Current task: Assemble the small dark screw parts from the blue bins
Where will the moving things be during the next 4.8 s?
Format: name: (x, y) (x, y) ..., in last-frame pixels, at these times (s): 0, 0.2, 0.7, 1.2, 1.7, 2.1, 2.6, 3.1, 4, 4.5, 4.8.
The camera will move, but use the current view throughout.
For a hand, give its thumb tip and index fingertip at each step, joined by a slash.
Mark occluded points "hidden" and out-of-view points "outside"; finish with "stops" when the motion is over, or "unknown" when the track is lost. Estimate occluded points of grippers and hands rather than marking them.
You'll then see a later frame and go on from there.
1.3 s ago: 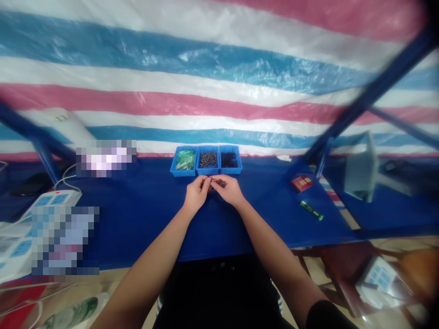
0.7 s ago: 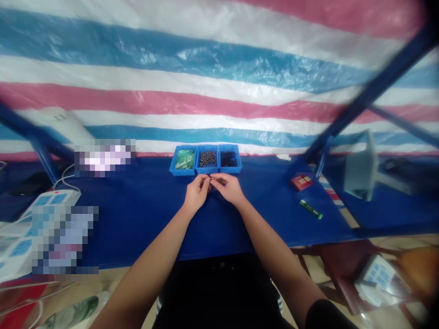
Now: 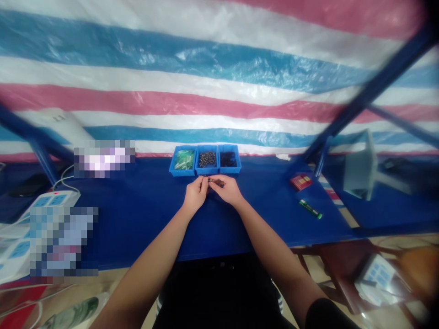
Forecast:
small black nut: hidden hidden hidden hidden hidden hidden (211, 190) (214, 181) (214, 178) stops
right hand: (211, 184)/(209, 178) (211, 183)/(210, 177) (216, 179)/(216, 177) (218, 182)/(214, 180) (220, 188)/(221, 185) (217, 178)/(215, 174) (211, 191)/(210, 189) (216, 185)/(212, 180) (215, 181)/(215, 177) stops

